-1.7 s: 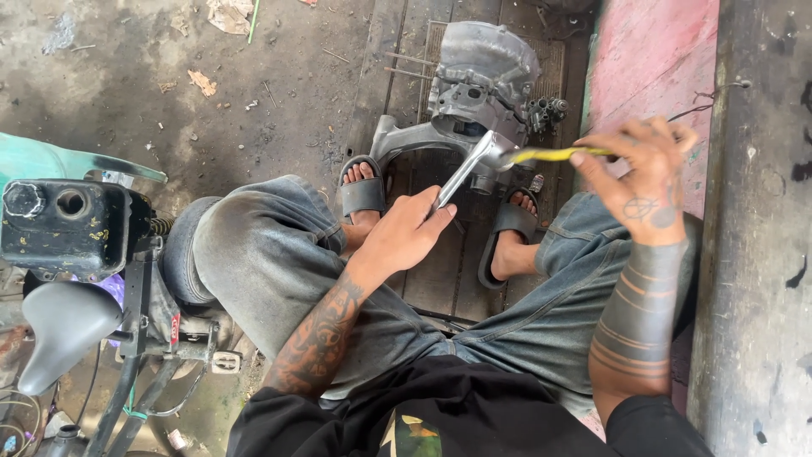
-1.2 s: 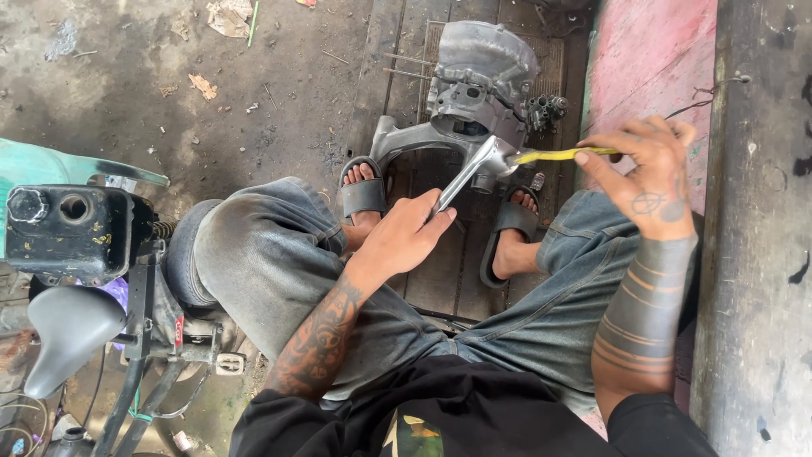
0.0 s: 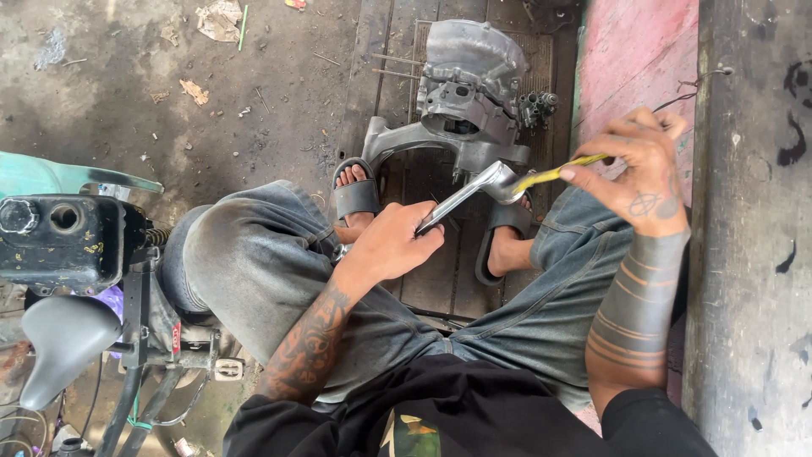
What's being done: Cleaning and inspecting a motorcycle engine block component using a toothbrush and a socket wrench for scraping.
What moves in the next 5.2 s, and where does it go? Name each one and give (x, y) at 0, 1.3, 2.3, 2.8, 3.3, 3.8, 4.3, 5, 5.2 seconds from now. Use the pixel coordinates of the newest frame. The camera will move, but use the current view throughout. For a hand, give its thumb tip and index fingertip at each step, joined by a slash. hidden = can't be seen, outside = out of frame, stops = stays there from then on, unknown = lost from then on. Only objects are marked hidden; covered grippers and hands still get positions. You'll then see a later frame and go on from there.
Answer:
yellow toothbrush: (556, 173) (553, 169) (547, 180) (552, 179) (552, 177) (550, 175) (548, 174) (535, 180) (552, 170)
right hand: (556, 170)/(573, 167) (554, 167)/(585, 164) (533, 188)/(568, 180) (537, 188)/(568, 175) (541, 184)/(573, 171) (537, 185)/(572, 168) (533, 183)/(566, 161) (521, 191)/(551, 165) (531, 185)/(561, 157)

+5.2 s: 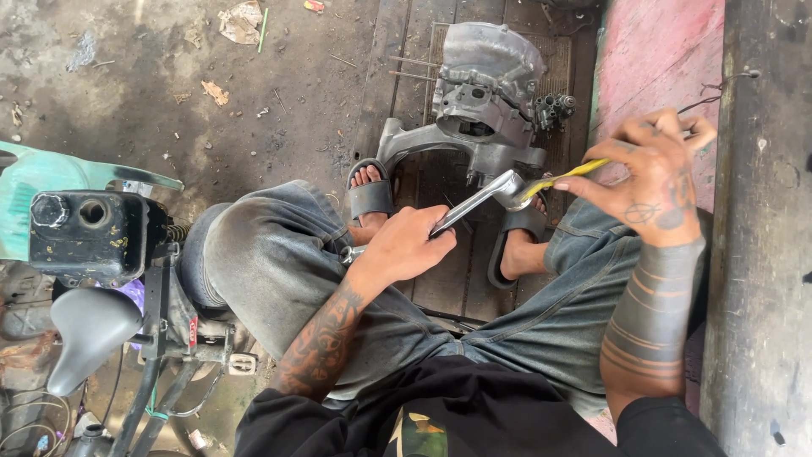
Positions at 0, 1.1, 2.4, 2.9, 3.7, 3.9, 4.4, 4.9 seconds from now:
yellow toothbrush: (567, 175) (549, 184) (557, 172) (550, 177) (546, 184) (538, 191) (548, 187) (554, 182)
right hand: (546, 189)/(577, 162) (536, 193)/(568, 169) (542, 182)/(576, 167) (536, 189)/(569, 168) (536, 190)/(572, 175) (525, 198)/(562, 182) (530, 198)/(572, 176) (535, 193)/(576, 173)

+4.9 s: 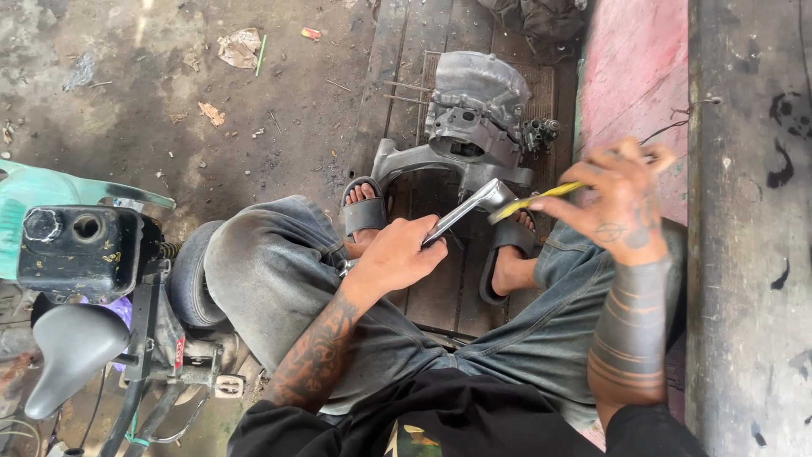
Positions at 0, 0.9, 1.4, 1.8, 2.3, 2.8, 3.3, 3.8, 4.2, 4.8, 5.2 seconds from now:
right hand: (526, 207)/(563, 188) (535, 206)/(565, 188) (522, 208)/(550, 193) (531, 202)/(565, 187) (525, 205)/(556, 181) (531, 202)/(565, 181) (536, 204)/(568, 191) (540, 200)/(576, 188) (523, 211)/(557, 197) (530, 204)/(563, 195) (546, 193)/(578, 183)

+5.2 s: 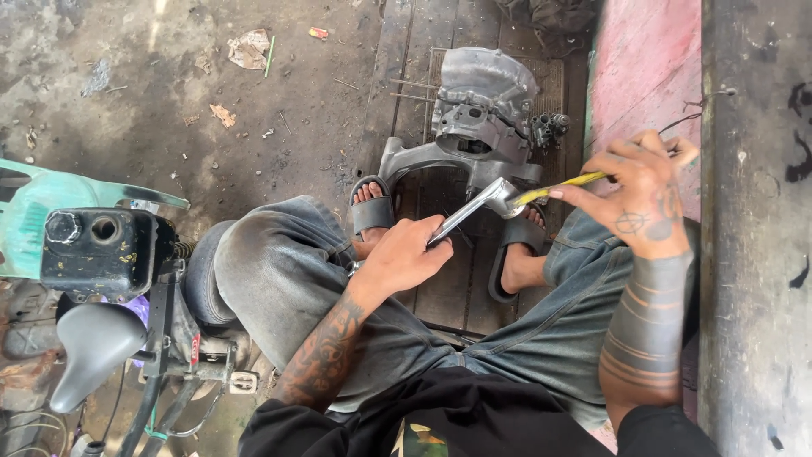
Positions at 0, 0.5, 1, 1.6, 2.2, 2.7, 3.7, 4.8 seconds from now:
yellow toothbrush: (562, 187) (556, 188) (555, 188) (548, 192) (533, 198) stops
left hand: (447, 242)/(429, 250) (444, 242)/(426, 249) (448, 238)/(426, 247) (450, 221)/(430, 250) (449, 223)/(431, 250) (452, 224)/(428, 251) stops
right hand: (550, 191)/(584, 181) (541, 193)/(574, 185) (538, 199)/(573, 179) (534, 202)/(568, 181) (517, 210)/(552, 191) stops

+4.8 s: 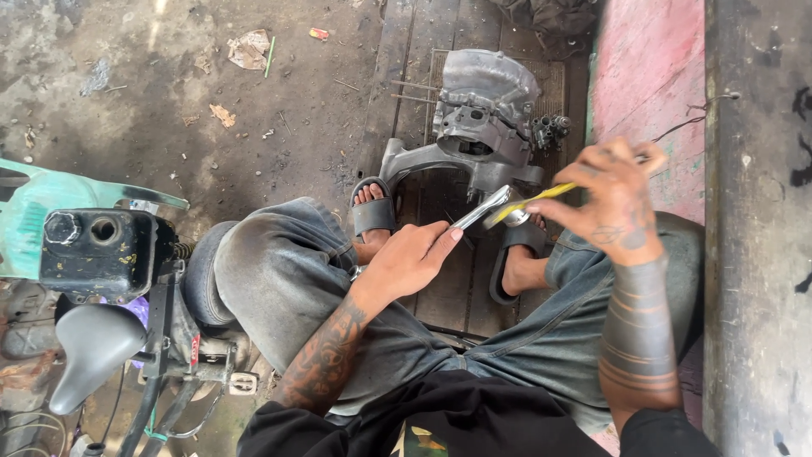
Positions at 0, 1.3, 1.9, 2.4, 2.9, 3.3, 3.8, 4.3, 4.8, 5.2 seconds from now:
yellow toothbrush: (538, 198) (557, 189) (562, 187) (557, 188) (559, 188) (537, 202) (537, 198) (555, 189) stops
right hand: (521, 212)/(555, 187) (539, 201)/(577, 182) (544, 200)/(582, 183) (543, 196)/(582, 188) (544, 195)/(582, 190) (526, 214)/(562, 195) (521, 209)/(562, 189) (537, 195)/(578, 185) (535, 200)/(580, 191) (540, 198)/(587, 191)

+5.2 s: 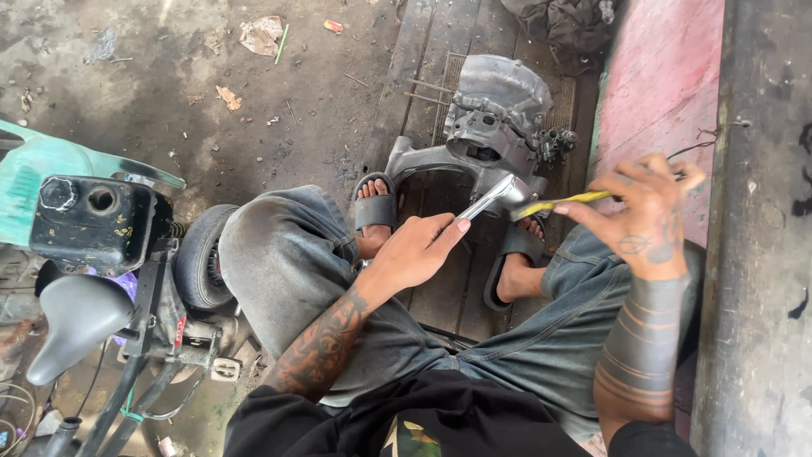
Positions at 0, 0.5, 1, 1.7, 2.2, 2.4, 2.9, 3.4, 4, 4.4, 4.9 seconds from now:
yellow toothbrush: (565, 202) (561, 208) (556, 210) (548, 211) (578, 201) (583, 198) (584, 202) (571, 204) (570, 201) (553, 205) (555, 203)
right hand: (549, 206)/(596, 204) (546, 215)/(590, 206) (541, 217)/(581, 203) (535, 216)/(579, 209) (558, 214)/(599, 200) (569, 204)/(605, 189) (567, 211)/(606, 198) (556, 213)/(592, 201) (551, 207)/(591, 195) (536, 215)/(575, 201) (539, 212)/(577, 202)

